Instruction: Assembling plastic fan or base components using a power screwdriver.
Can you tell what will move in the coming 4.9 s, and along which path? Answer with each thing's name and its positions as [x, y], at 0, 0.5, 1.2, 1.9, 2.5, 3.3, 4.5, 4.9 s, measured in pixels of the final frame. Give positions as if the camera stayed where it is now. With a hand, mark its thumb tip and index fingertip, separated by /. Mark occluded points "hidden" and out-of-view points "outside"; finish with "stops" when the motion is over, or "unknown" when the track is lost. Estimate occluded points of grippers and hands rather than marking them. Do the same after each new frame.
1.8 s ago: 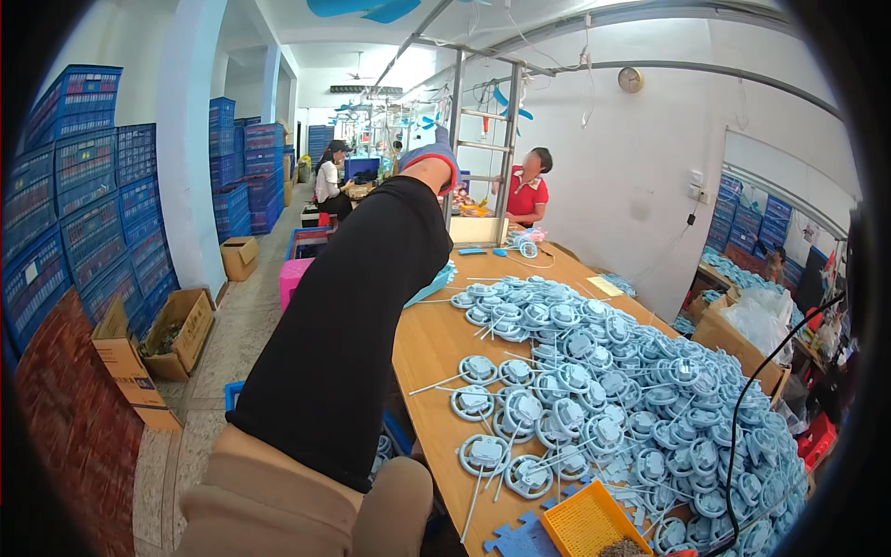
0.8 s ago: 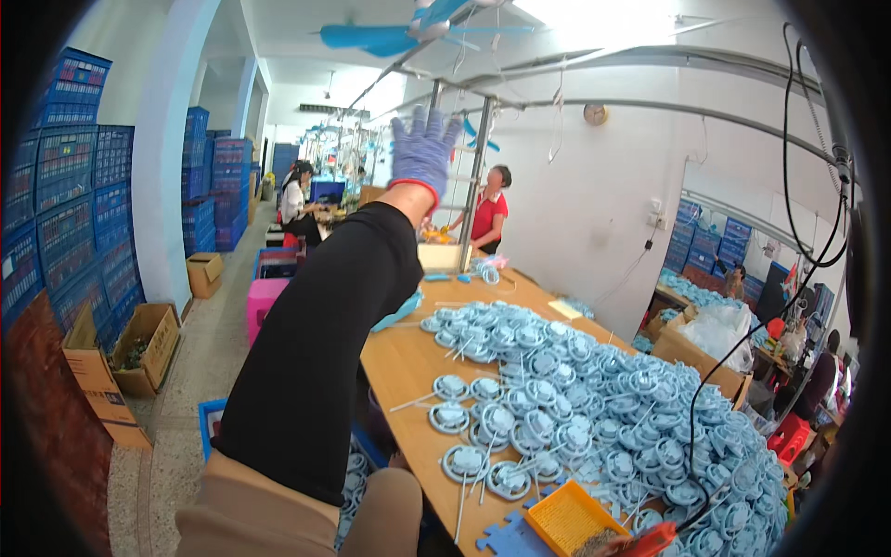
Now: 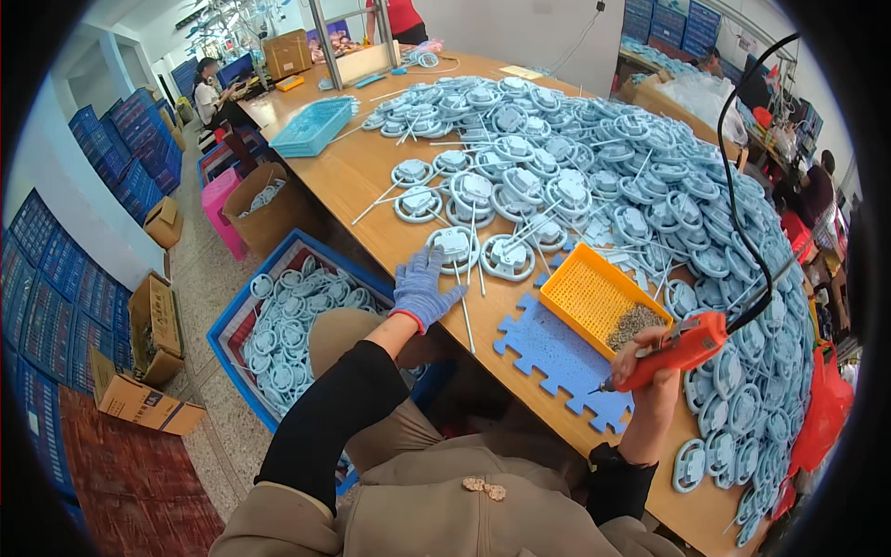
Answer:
orange power screwdriver: [671, 352] [667, 364] [666, 353] [682, 332] [669, 356] [680, 314] [674, 313] [666, 323]
light blue round plastic base with rod: [452, 248] [454, 259] [415, 255] [520, 353] [559, 387] [557, 354] [550, 353] [550, 360]
left hand: [461, 290]/[435, 248] [461, 268]/[454, 231] [430, 262]/[423, 216] [524, 365]/[564, 329] [559, 380]/[589, 368] [518, 377]/[548, 341] [566, 361]/[568, 335] [561, 369]/[574, 348]
right hand: [666, 382]/[639, 339] [656, 383]/[637, 346] [648, 372]/[657, 322] [649, 365]/[641, 327] [665, 377]/[654, 338] [660, 310]/[657, 297] [689, 335]/[655, 296] [661, 343]/[641, 305]

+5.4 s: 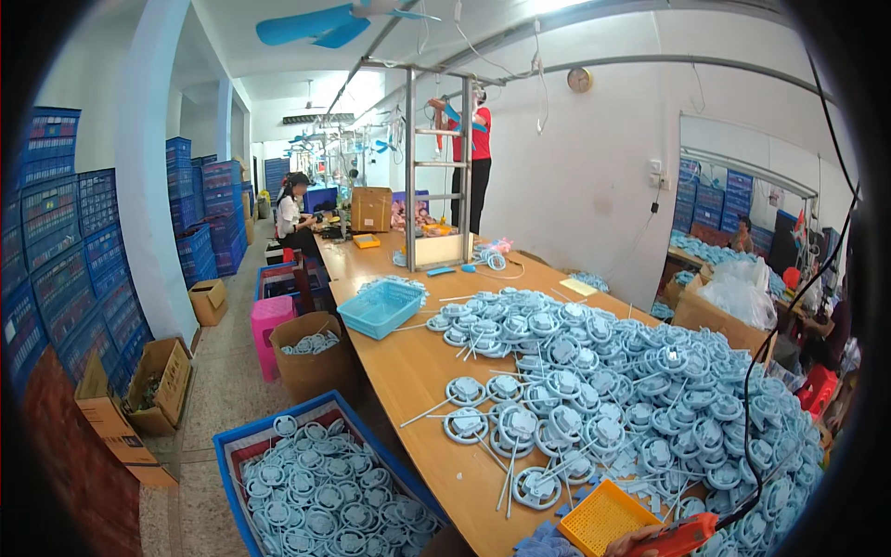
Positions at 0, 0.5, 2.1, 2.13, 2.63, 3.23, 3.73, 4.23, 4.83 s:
orange power screwdriver: [674, 539] [683, 533] [698, 518] [699, 520] [691, 533] [698, 531] [686, 552] [666, 534] [651, 533]
left hand: outside outside/[576, 546] [562, 553]/[570, 532] [564, 546]/[570, 527] [389, 238]/[372, 190] [381, 236]/[364, 188] [388, 244]/[378, 201] outside/[565, 533] outside/[570, 536]
right hand: [646, 553]/[642, 529] [651, 548]/[650, 532] [653, 545]/[651, 527] [654, 545]/[653, 527] [661, 550]/[659, 532] [663, 548]/[658, 532] outside/[656, 544] [655, 546]/[642, 525] [630, 545]/[618, 529]

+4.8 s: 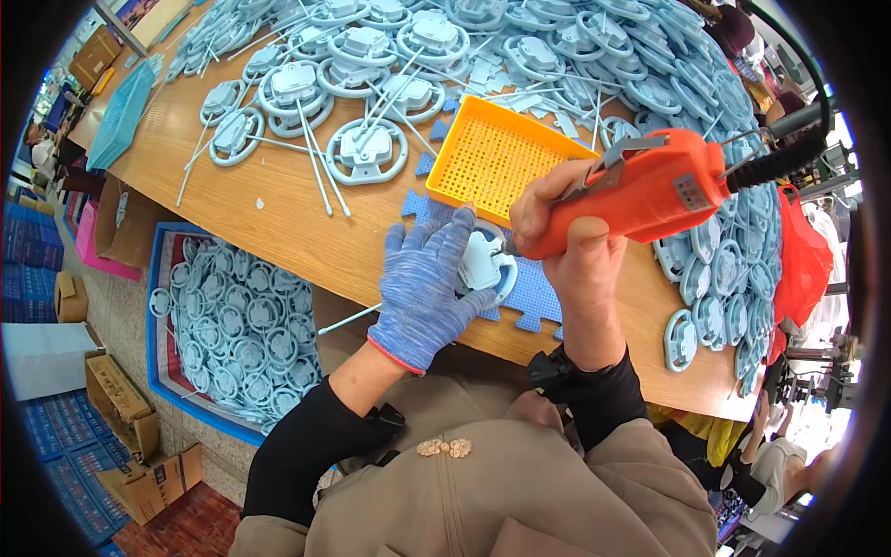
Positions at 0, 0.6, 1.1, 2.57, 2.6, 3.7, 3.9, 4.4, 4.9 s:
orange power screwdriver: [629, 195] [622, 199] [612, 195] [576, 110] [577, 116] [554, 83] [555, 82] [568, 86] [568, 93]
left hand: [491, 292]/[460, 213] [492, 293]/[462, 213] [496, 291]/[466, 212] [512, 196]/[500, 136] [523, 201]/[512, 137] [540, 183]/[513, 121] [547, 182]/[522, 125] [556, 198]/[533, 141] [555, 201]/[535, 143]
right hand: [600, 235]/[542, 187] [595, 247]/[549, 186] [564, 238]/[533, 190] [455, 245]/[466, 210] [461, 239]/[471, 197] [488, 219]/[491, 191] [493, 225]/[497, 194] [498, 226]/[501, 191] [511, 225]/[501, 201]

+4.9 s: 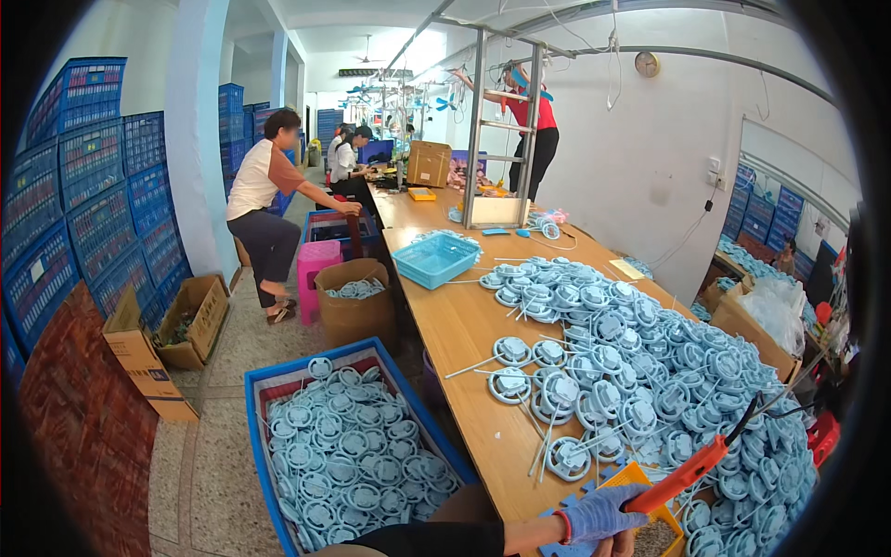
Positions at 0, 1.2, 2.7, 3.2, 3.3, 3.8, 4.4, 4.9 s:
orange power screwdriver: [677, 478] [658, 505] [693, 516] [690, 519] [690, 519] [694, 518] [667, 530] [663, 530]
light blue round plastic base with rod: [568, 457] [568, 457] [572, 535] [577, 535] [580, 535] [581, 543] stops
left hand: [643, 519]/[651, 495] [618, 533]/[630, 502] [559, 550]/[589, 509] [570, 556]/[593, 524] outside/[594, 522] outside/[592, 529] outside/[590, 527] outside/[594, 529]
right hand: [608, 533]/[612, 520] [643, 543]/[658, 527] [678, 506]/[683, 500] [674, 515]/[676, 505] [674, 515]/[676, 505] [685, 519]/[680, 505] [652, 540]/[653, 520] [644, 533]/[641, 521]

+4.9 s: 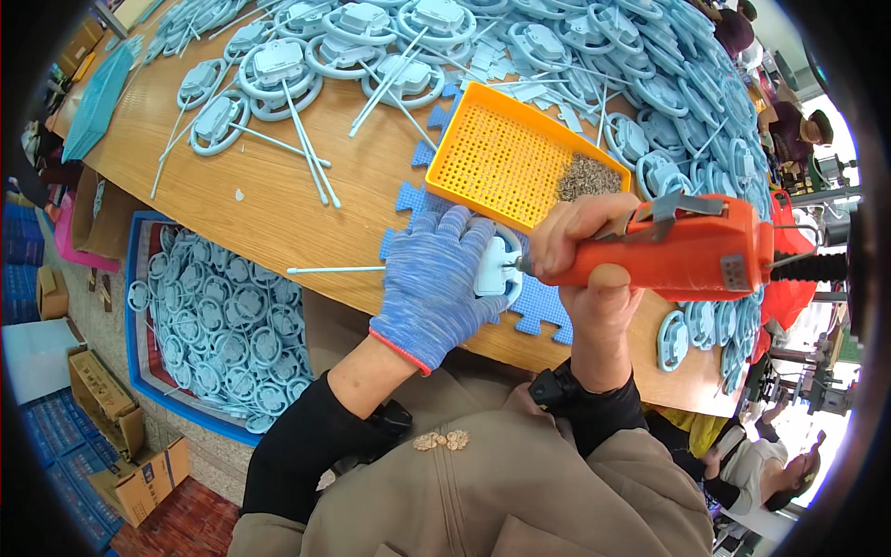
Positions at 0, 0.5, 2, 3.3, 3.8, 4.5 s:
orange power screwdriver: [654, 251] [704, 274] [738, 293] [752, 316] [712, 270] [757, 304]
light blue round plastic base with rod: [484, 266] [484, 289] [489, 318] [478, 306] [474, 276] [488, 318]
left hand: [499, 296]/[483, 225] [515, 286]/[522, 263] [502, 253]/[514, 254] [508, 303]/[509, 288] [496, 282]/[505, 261] [516, 303]/[518, 278]
right hand: [621, 291]/[575, 215] [700, 310]/[651, 234] [744, 331]/[690, 224] [752, 374]/[692, 257] [718, 328]/[654, 231] [758, 369]/[693, 243]

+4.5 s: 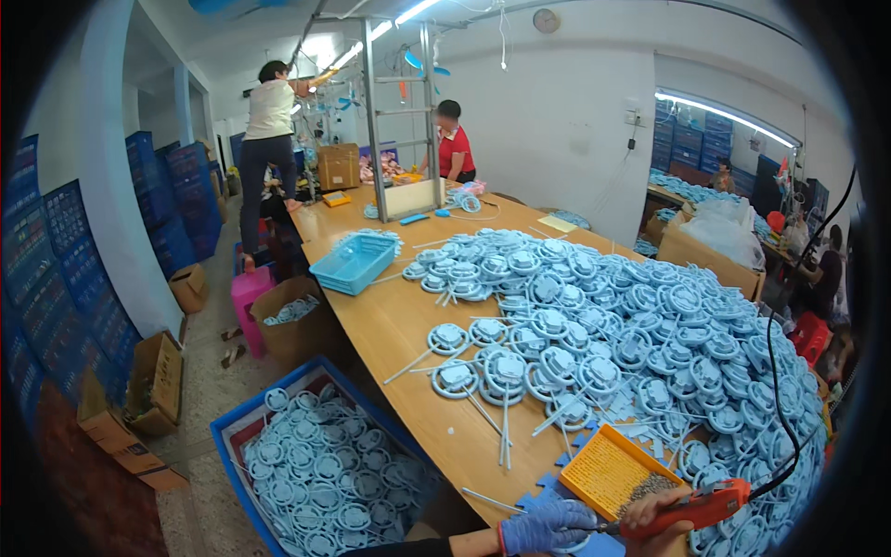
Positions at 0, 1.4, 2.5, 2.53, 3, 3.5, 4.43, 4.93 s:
orange power screwdriver: [689, 510] [676, 502] [656, 505] [644, 504] [696, 519] [665, 520] [700, 510] [718, 526]
light blue round plastic base with rod: [571, 529] [573, 519] [575, 534] [572, 533] [470, 528] hidden hidden hidden
left hand: [584, 539]/[590, 527] [568, 547]/[582, 496] [586, 531]/[598, 499] [580, 537]/[594, 505] [475, 536]/[482, 508] [524, 546]/[544, 517] [520, 543]/[536, 518] [423, 543]/[388, 485]
right hand: [686, 532]/[663, 493] [672, 519]/[654, 489] [624, 513]/[630, 502] [619, 513]/[626, 501] [685, 531]/[678, 506] [646, 533]/[657, 507] [687, 533]/[713, 505] unknown

